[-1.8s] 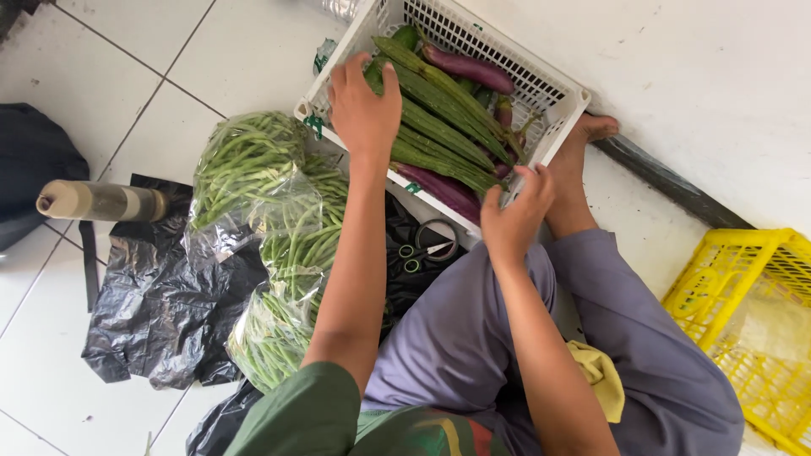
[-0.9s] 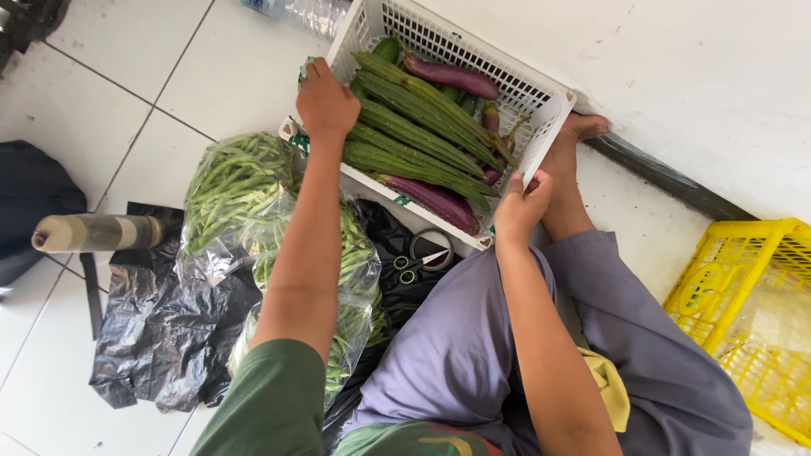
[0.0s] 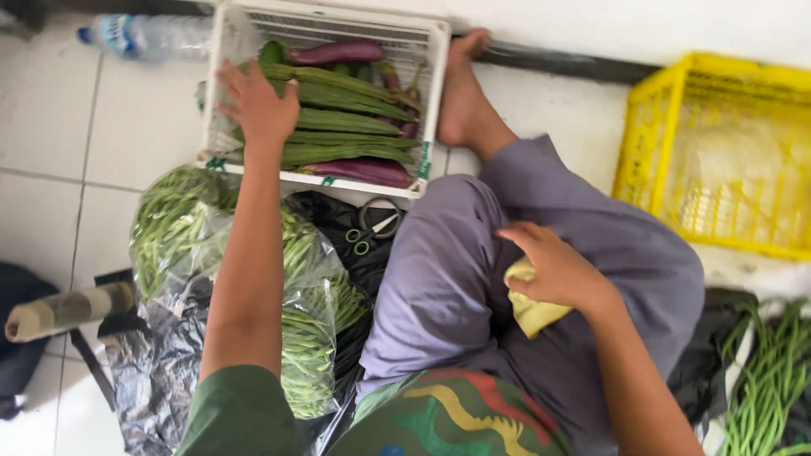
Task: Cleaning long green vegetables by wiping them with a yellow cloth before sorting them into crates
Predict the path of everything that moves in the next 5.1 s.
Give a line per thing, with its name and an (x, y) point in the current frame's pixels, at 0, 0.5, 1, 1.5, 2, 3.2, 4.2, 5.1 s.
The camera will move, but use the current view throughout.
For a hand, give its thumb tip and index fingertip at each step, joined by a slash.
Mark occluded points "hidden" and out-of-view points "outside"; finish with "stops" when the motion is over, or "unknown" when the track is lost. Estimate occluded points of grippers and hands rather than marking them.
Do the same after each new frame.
yellow cloth: (532, 301) (594, 246) (554, 237) (538, 271) (607, 293) (743, 307) (740, 342) (712, 366)
yellow plastic crate: (729, 155) (729, 155) (729, 155) (729, 155) (729, 155) (712, 153) (768, 164) (777, 182)
left hand: (294, 82)/(251, 60) (619, 282)/(622, 218) (559, 244)/(559, 234) (533, 258)/(536, 238) (576, 297)/(587, 268) (756, 277)/(790, 259) (704, 285)/(736, 290) (702, 327)/(731, 327)
right hand: (512, 280)/(496, 234) (634, 235)/(639, 217) (569, 269)/(605, 238) (554, 364)/(605, 289) (652, 349)/(665, 331) outside/(790, 304) outside outside/(802, 370)

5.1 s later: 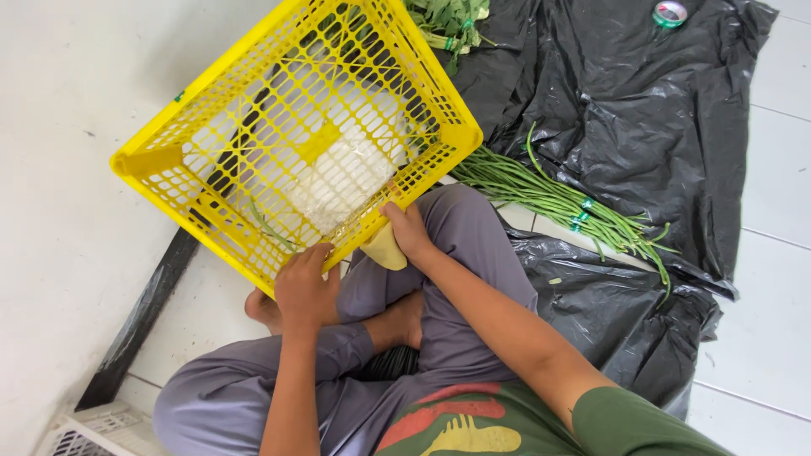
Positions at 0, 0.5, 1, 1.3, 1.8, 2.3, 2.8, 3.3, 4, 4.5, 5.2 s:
yellow cloth: (384, 248) (374, 252) (372, 237) (367, 237) (353, 279) (356, 314) (385, 359) (321, 364) (288, 363) (283, 374) (312, 403)
yellow plastic crate: (302, 142) (290, 172) (294, 169) (275, 188) (268, 197) (248, 236) (282, 257) (185, 294) (192, 310) (176, 328) (176, 328)
clear plastic bag: (342, 180) (342, 180) (300, 191) (236, 155) (174, 305) outside outside outside (143, 408) (88, 434) outside
left hand: (333, 265)/(331, 249) (319, 213)/(283, 191) (303, 222)/(288, 220) (253, 218)/(235, 232) (224, 319)/(219, 331) (211, 406)/(198, 421) outside outside (214, 407)/(198, 412) (192, 395)/(201, 406) (213, 399)/(209, 399)
right hand: (378, 203)/(378, 201) (359, 213)/(361, 211) (354, 200)/(358, 204) (342, 198)/(343, 200) (324, 235)/(317, 218) (315, 259)/(302, 251) (386, 287)/(353, 253) (287, 321)/(287, 295) (233, 346)/(268, 324) (247, 354)/(238, 344) (306, 315)/(263, 377)

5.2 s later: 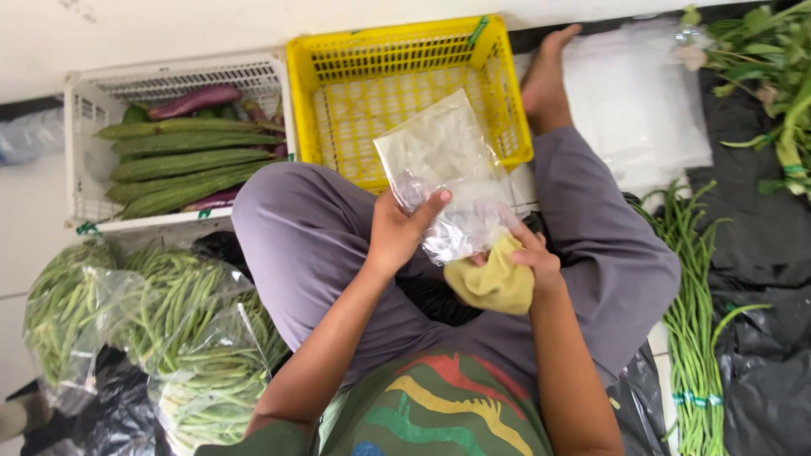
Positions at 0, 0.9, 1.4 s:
yellow cloth: (492, 281) (738, 418) (711, 421)
clear plastic bag: (444, 175) (658, 264) (689, 331)
left hand: (448, 195)/(437, 190) (570, 260)/(547, 159) (534, 315)/(572, 355)
right hand: (566, 232)/(492, 227) (724, 344)/(760, 336) outside/(776, 343)

